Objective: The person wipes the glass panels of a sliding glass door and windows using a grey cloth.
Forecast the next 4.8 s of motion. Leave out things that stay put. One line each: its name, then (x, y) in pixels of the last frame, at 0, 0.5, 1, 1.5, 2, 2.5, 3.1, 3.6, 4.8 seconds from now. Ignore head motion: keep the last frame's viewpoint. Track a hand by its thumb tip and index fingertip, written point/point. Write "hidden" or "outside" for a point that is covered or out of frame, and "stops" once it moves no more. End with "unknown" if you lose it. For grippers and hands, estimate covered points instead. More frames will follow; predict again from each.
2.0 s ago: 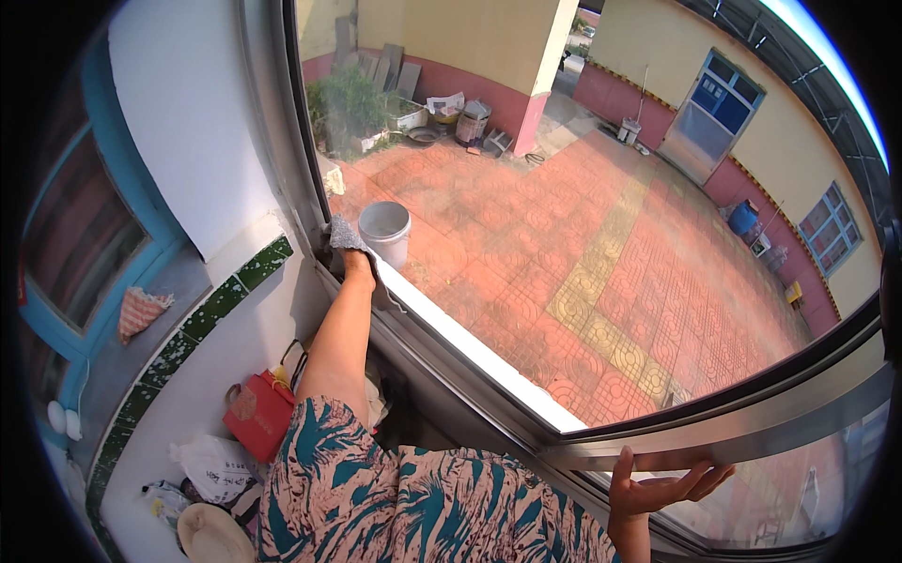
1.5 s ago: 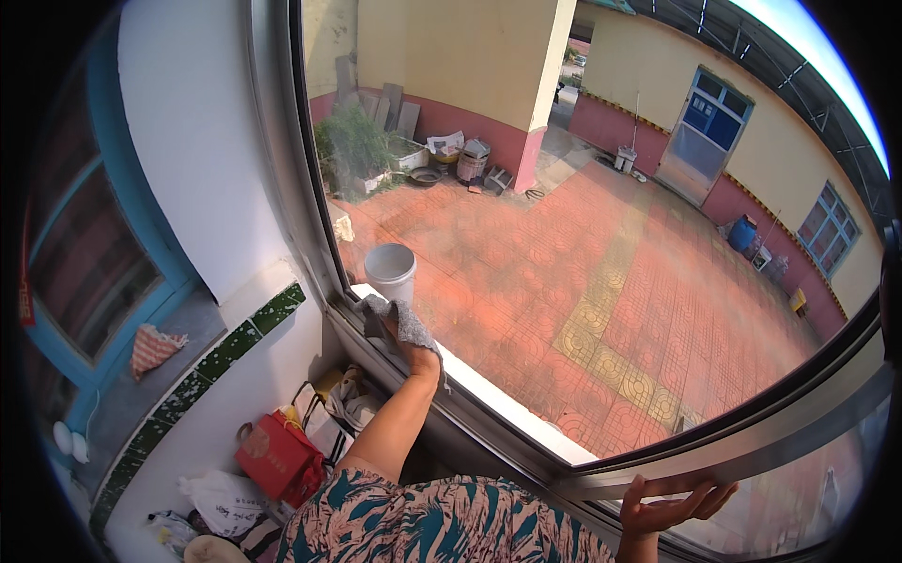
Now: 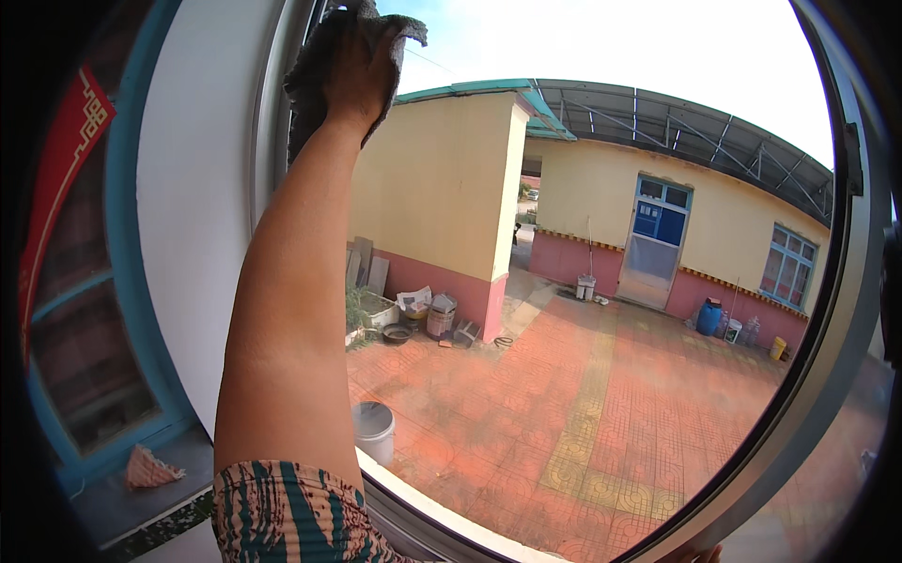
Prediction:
grey cloth: (345, 63) (319, 371) (323, 294) (716, 327) (380, 130) (374, 73) (605, 184) (383, 351) (416, 424)
left hand: (391, 37)/(371, 16) (335, 373)/(315, 355) (343, 281)/(326, 261) (738, 430)/(782, 348) (424, 142)/(393, 98) (418, 45)/(383, 23) (667, 148)/(632, 53) (426, 364)/(405, 327) (445, 432)/(409, 405)
right hand: outside/(690, 553) outside/(696, 550) outside/(676, 549) outside/(688, 543) outside/(685, 545) outside/(669, 545) outside/(699, 548) outside/(723, 542) outside/(682, 549)

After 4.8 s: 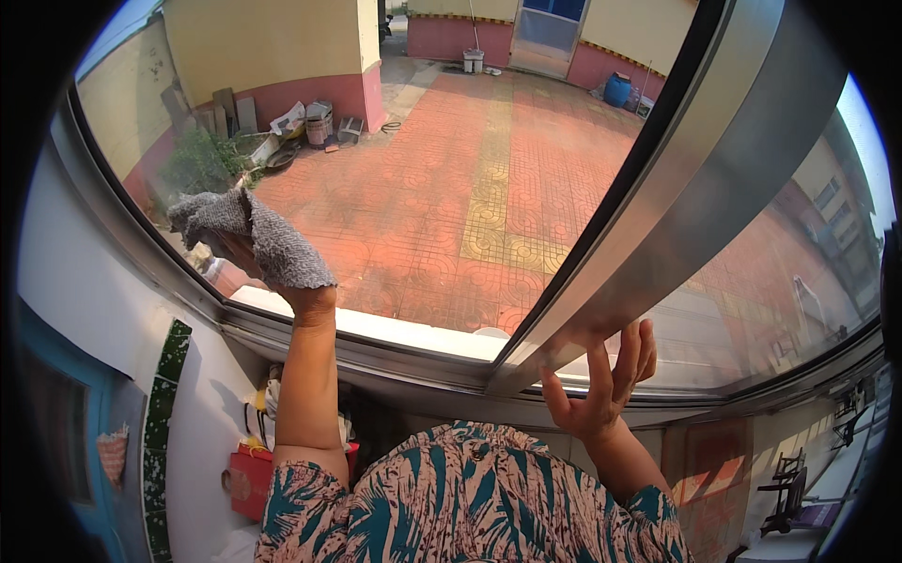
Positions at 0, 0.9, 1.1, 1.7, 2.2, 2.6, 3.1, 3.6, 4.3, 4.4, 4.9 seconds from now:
grey cloth: (251, 235) (416, 325) (384, 341) (226, 278) hidden hidden hidden (280, 305) (710, 320) (745, 254) (782, 243)
left hand: (282, 231)/(239, 219) (478, 349)/(453, 326) (416, 342)/(371, 331) (219, 227)/(217, 230) (367, 198)/(347, 183) (543, 238)/(525, 210) (540, 243)/(517, 213) (281, 357)/(215, 271) (702, 355)/(716, 323) (740, 288)/(745, 243) (791, 253)/(796, 194)
right hand: (546, 371)/(592, 334) (619, 438)/(619, 429) (622, 437)/(621, 428) (568, 430)/(567, 419) (545, 440)/(548, 429) (579, 460)/(583, 457) (603, 484)/(607, 478) (614, 487)/(619, 478) (622, 509)/(627, 499) (625, 510)/(631, 500) (625, 519)/(631, 510)

